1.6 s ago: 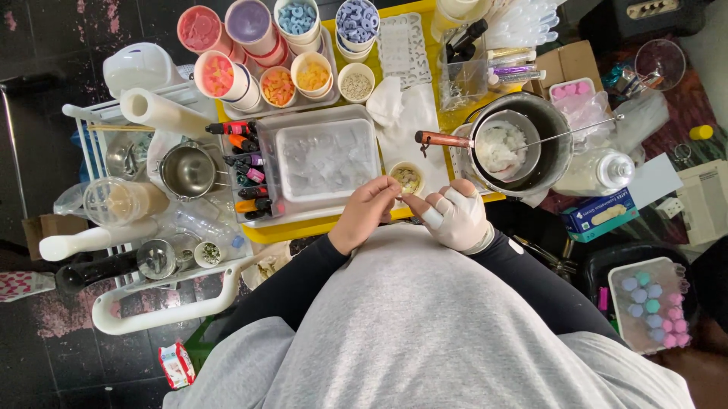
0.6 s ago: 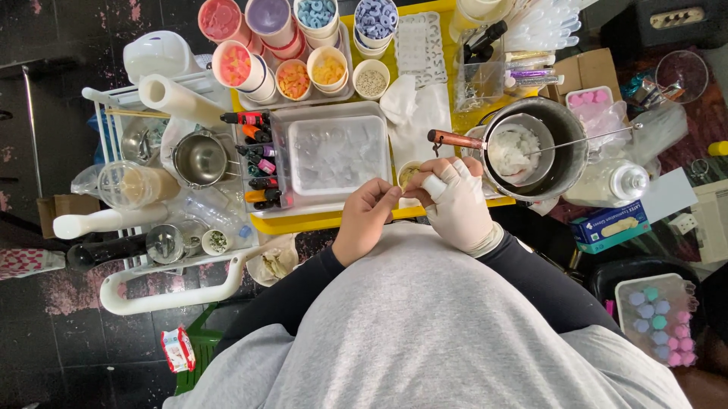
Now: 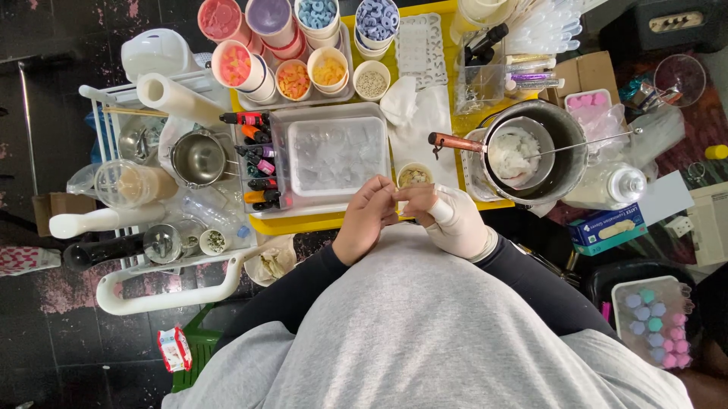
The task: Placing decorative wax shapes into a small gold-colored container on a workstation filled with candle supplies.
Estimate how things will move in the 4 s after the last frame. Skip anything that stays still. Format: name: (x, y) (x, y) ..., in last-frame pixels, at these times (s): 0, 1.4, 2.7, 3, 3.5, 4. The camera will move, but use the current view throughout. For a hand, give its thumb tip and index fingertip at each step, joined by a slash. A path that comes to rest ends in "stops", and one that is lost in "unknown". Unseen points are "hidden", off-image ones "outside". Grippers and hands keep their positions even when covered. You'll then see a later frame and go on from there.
left hand: (389, 188)/(392, 195) (318, 188)/(322, 181) (404, 223)/(401, 183) stops
right hand: (411, 212)/(411, 209) (395, 206)/(400, 199) (417, 201)/(424, 195) (413, 202)/(416, 194) (412, 203)/(413, 200) (409, 202)/(410, 199)

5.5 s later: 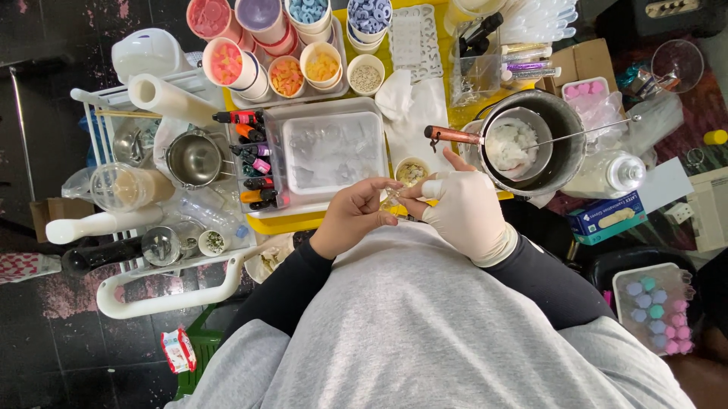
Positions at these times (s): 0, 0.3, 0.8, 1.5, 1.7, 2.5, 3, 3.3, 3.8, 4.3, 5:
left hand: (398, 225)/(401, 185) (397, 219)/(398, 181) (399, 215)/(393, 182) (396, 210)/(392, 179) (393, 211)/(388, 177) (392, 217)/(375, 170) (346, 207)/(329, 187) (325, 186)/(309, 168) (323, 187)/(308, 161) (350, 192)/(368, 196) (279, 219)/(284, 238)
right hand: (404, 201)/(406, 195) (408, 197)/(408, 189) (402, 203)/(403, 195) (398, 199)/(405, 191) (415, 198)/(425, 188) (401, 206)/(402, 195) (385, 197)/(392, 190) (392, 202)/(399, 193) (391, 211)/(396, 203) (361, 224)/(356, 215) (323, 193)/(313, 189)

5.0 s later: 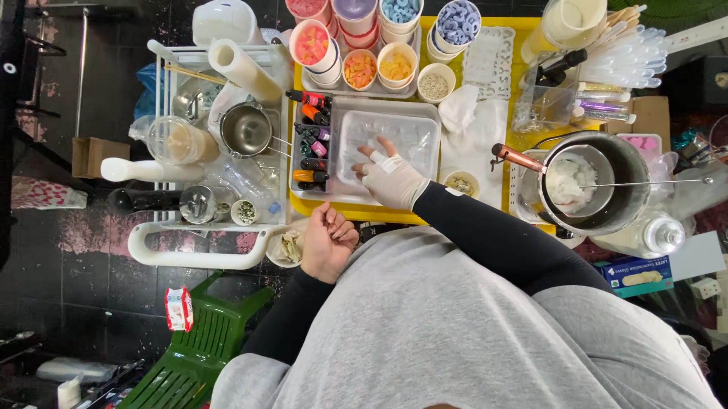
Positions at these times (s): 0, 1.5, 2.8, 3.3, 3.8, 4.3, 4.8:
small clear plastic mold: hidden (394, 187) (452, 175) (439, 181) (429, 206) (402, 205) (399, 207)
left hand: (325, 202)/(327, 221) (367, 178)/(403, 195) (402, 217)/(400, 213) (396, 207)/(389, 206) (408, 183)/(424, 213) (398, 176)/(400, 208) (397, 184)/(398, 211)
right hand: (372, 186)/(363, 180) (415, 230)/(381, 218) (460, 211)/(446, 192) (449, 217)/(432, 197) (445, 238)/(440, 231) (462, 202)/(461, 194) (453, 201)/(457, 193)

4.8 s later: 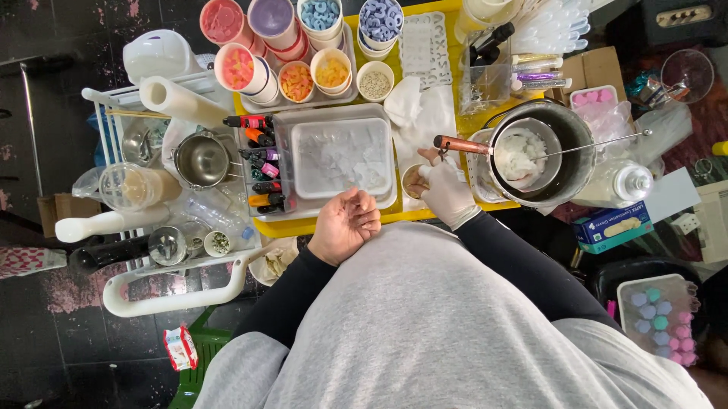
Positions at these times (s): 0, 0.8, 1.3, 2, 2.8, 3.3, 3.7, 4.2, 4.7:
small clear plastic mold: (357, 208) hidden hidden hidden (385, 195) (386, 189) (387, 194) (393, 204) (394, 193)
small cream dried flower piece: hidden hidden (407, 212) (407, 209) (419, 187) (408, 196) (399, 204) (402, 202) hidden
left hand: (351, 186)/(357, 212) (404, 206)/(409, 223) (400, 210)/(402, 226) (401, 207)/(398, 228) (381, 175)/(394, 193) (379, 163)/(394, 179) (381, 166)/(394, 182) (385, 177)/(406, 197) (376, 166)/(415, 175)
right hand: (413, 190)/(415, 182) (415, 216)/(415, 220) (407, 228)/(407, 215) (409, 219)/(413, 207) (425, 188)/(434, 184) (408, 217)/(398, 214) (411, 213)/(402, 210) (409, 207)/(414, 196) (404, 199)/(406, 193)

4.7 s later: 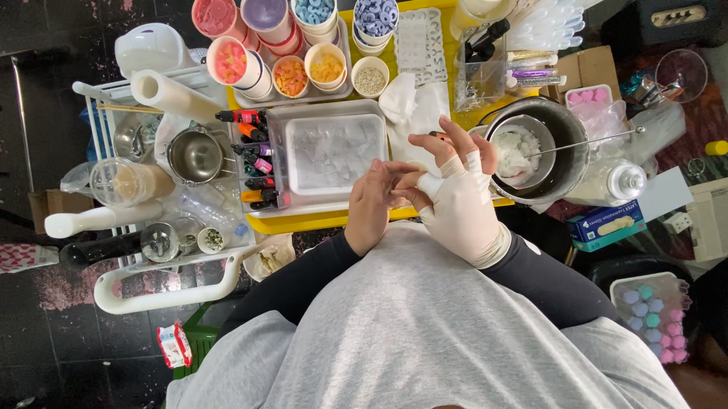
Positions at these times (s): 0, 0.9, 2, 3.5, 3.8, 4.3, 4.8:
small clear plastic mold: (392, 189) (396, 191) (394, 185) (382, 189) (374, 184) hidden hidden
left hand: (375, 161)/(413, 170) (381, 163)/(415, 173) (375, 163)/(409, 168) (367, 168)/(394, 169) (364, 195)/(361, 179) (319, 195)/(314, 195) (322, 181)/(319, 176)
right hand: (402, 194)/(405, 188) (405, 198)/(405, 196) (404, 196)/(404, 191) (399, 210)/(398, 202) (392, 203)/(392, 195) (388, 199)/(395, 192) (393, 204)/(397, 197)

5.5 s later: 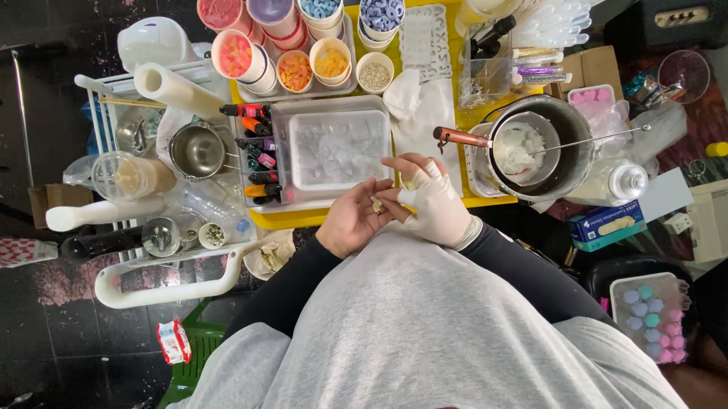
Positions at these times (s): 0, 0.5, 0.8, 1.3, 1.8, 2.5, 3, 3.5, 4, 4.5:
left hand: (369, 179)/(390, 183) (346, 178)/(345, 194) (350, 185)/(350, 199) (380, 185)/(382, 198) (403, 199)/(402, 212) (399, 193)/(401, 206) (392, 184)/(398, 198) (390, 176)/(395, 190) (349, 168)/(347, 164) (363, 165)/(369, 160)
right hand: (386, 207)/(382, 197) (415, 181)/(418, 172) (416, 185)/(416, 176) (411, 201)/(418, 193) (410, 212)/(409, 210) (411, 211)/(422, 204) (414, 219)/(421, 213) (403, 223)/(413, 215) (408, 204)/(413, 198) (413, 207)/(419, 201)

